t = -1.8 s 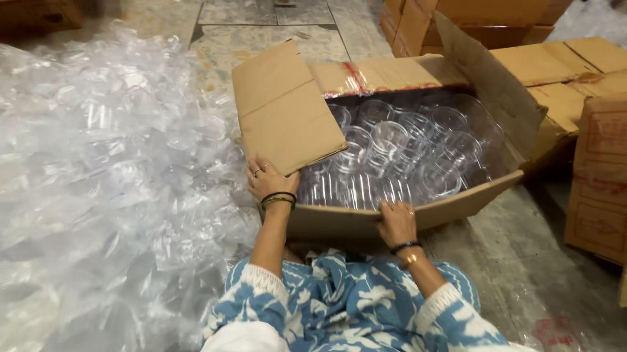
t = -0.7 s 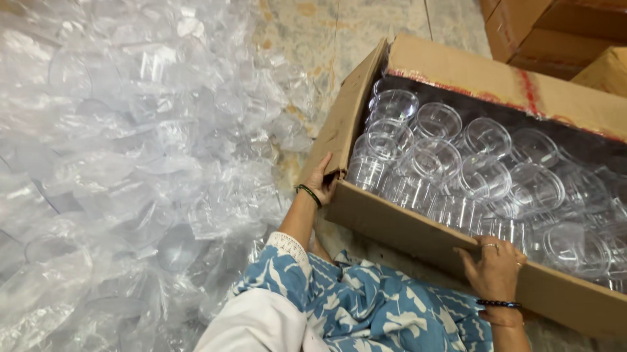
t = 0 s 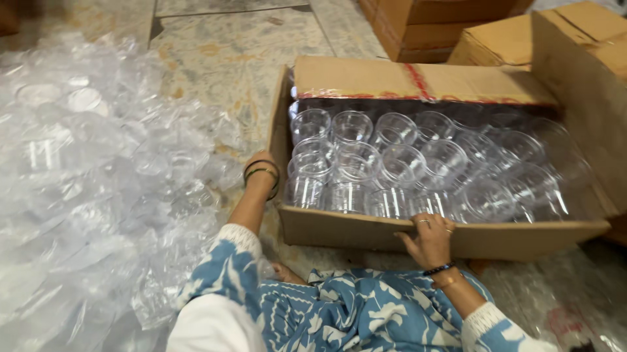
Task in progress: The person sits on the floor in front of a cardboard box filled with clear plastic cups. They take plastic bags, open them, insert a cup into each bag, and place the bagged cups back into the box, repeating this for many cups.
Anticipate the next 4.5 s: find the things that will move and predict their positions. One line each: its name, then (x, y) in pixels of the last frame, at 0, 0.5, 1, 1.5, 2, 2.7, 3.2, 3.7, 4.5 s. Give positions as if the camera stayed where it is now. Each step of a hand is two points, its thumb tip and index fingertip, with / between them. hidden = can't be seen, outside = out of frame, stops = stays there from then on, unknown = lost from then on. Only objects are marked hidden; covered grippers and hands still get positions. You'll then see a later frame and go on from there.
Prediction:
open cardboard box of clear cups: (426, 161) (363, 199) (370, 195) (372, 195) (385, 191) (391, 192) (405, 189) (386, 180) (370, 160)
left hand: (272, 166)/(268, 163) (206, 202)/(192, 207) (205, 204)/(183, 205) (199, 204)/(179, 205) (197, 178)/(182, 185) (214, 179)/(198, 184) (217, 202)/(204, 205) (225, 205)/(216, 212) (231, 220)/(226, 223)
right hand: (398, 235)/(412, 223) (350, 277)/(358, 259) (524, 161)/(547, 135) (516, 164)/(507, 150) (556, 180)/(597, 154) (525, 203)/(509, 220) (519, 192)/(524, 205) (381, 112)/(393, 104) (339, 74)/(353, 90)

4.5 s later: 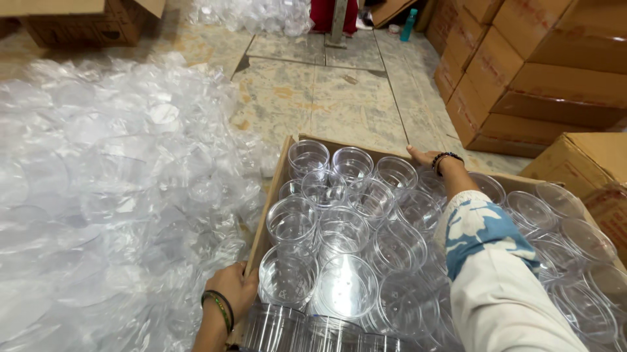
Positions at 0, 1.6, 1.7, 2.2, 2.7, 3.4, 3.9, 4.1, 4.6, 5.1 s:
open cardboard box of clear cups: (421, 259) outside stops
left hand: (254, 271)/(249, 271) outside outside unknown
right hand: (404, 146)/(414, 163) outside outside outside outside outside outside outside outside outside

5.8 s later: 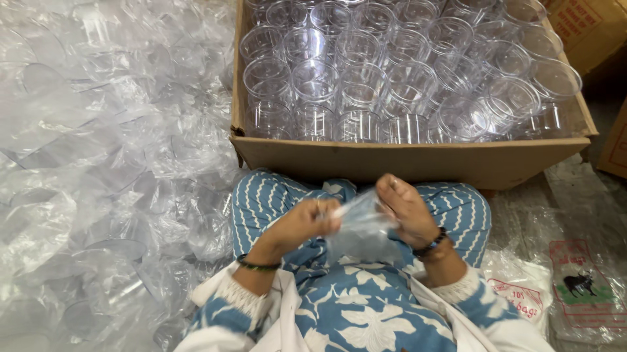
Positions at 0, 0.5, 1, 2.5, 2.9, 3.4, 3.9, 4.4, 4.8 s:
clear plastic bag: (361, 230) (267, 135) (252, 145) hidden hidden hidden hidden hidden hidden
clear plastic cup: (267, 81) (267, 81) (262, 98) hidden hidden hidden hidden hidden hidden
clear plastic bag: hidden hidden hidden hidden hidden hidden (484, 210) (400, 199) (387, 200)
left hand: (337, 225)/(341, 225) (248, 71)/(249, 74) (237, 92)/(248, 107) (190, 129)/(165, 111) (273, 191)/(268, 183) (367, 225)/(368, 213) (437, 238)/(436, 214) (385, 178)/(391, 184) (386, 188)/(387, 193)
right hand: (381, 188)/(381, 197) (302, 68)/(306, 69) (289, 82)/(296, 93) (368, 235)/(369, 229) (516, 238)/(519, 237) (480, 267)/(490, 261) (523, 234)/(528, 234) (442, 232)/(448, 229) (405, 208)/(419, 190)

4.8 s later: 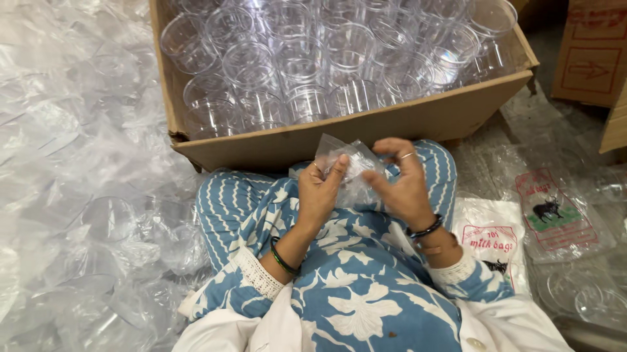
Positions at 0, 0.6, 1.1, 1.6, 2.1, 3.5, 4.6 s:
clear plastic bag: (348, 171) (346, 189) (354, 204) (353, 202) (327, 203) (336, 187) (314, 189)
left hand: (344, 159)/(347, 164) (328, 172)/(314, 153) (323, 159)/(324, 173) (303, 157)/(305, 163) (251, 168)/(254, 174) (353, 139)/(361, 143) (287, 173)/(295, 174)
right hand: (366, 174)/(377, 154) (366, 163)/(362, 157) (363, 163)/(357, 156) (368, 157)/(369, 167) (393, 180)/(391, 178) (296, 266)/(292, 261) (345, 154)/(343, 157)

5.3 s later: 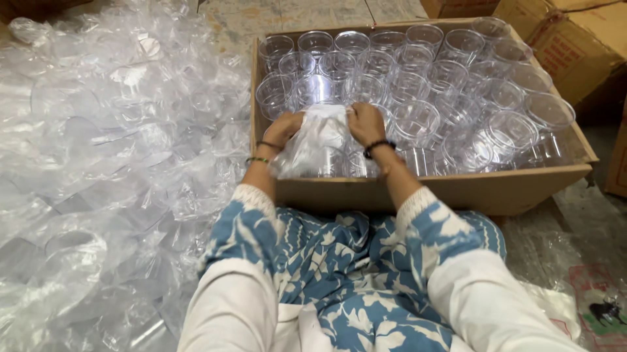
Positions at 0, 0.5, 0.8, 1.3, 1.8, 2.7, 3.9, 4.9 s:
clear plastic bag: (313, 145) (353, 213) (325, 234) hidden hidden hidden hidden hidden
clear plastic cup: (321, 125) (333, 172) (325, 219) hidden hidden hidden hidden hidden
bunch of whitish plastic bags: hidden hidden hidden hidden hidden hidden (537, 302) (622, 330)
left hand: (317, 99)/(319, 104) (300, 160)/(307, 160) (309, 189)/(316, 196) (162, 60)/(165, 68) (345, 157)/(340, 146) (373, 155)/(372, 148) (435, 213)/(445, 205) (491, 325)/(494, 308)
right hand: (345, 103)/(350, 110) (364, 142)/(350, 149) (347, 167)/(339, 173) (427, 209)/(430, 209) (566, 302)/(574, 301) (504, 294)/(512, 296) (558, 297)/(561, 297) outside

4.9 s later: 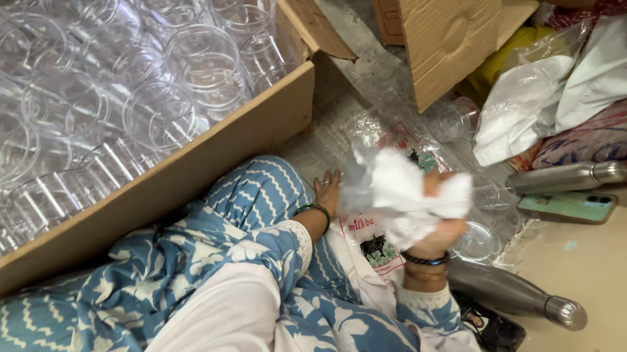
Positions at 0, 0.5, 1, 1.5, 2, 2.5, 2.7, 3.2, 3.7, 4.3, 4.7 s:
bunch of whitish plastic bags: (407, 196) (290, 164) (205, 205) (87, 290) (145, 280) (123, 288) (102, 304) outside (115, 285) (101, 285) (104, 290)
left hand: (353, 214)/(352, 196) (252, 167)/(273, 149) (124, 203)/(149, 179) (69, 264)/(90, 244) (115, 251)/(134, 232) (91, 262)/(106, 234) (70, 266)/(95, 263) outside (6, 270)/(44, 242) (52, 264)/(46, 256) (77, 277)/(63, 269)
right hand: (461, 191)/(440, 189) (374, 176)/(360, 168) (280, 193)/(273, 178) (71, 300)/(99, 286) (89, 254)/(98, 251) (71, 294)/(80, 286) outside outside (144, 298)/(117, 255) (97, 231)/(101, 219) (109, 239)/(107, 234)

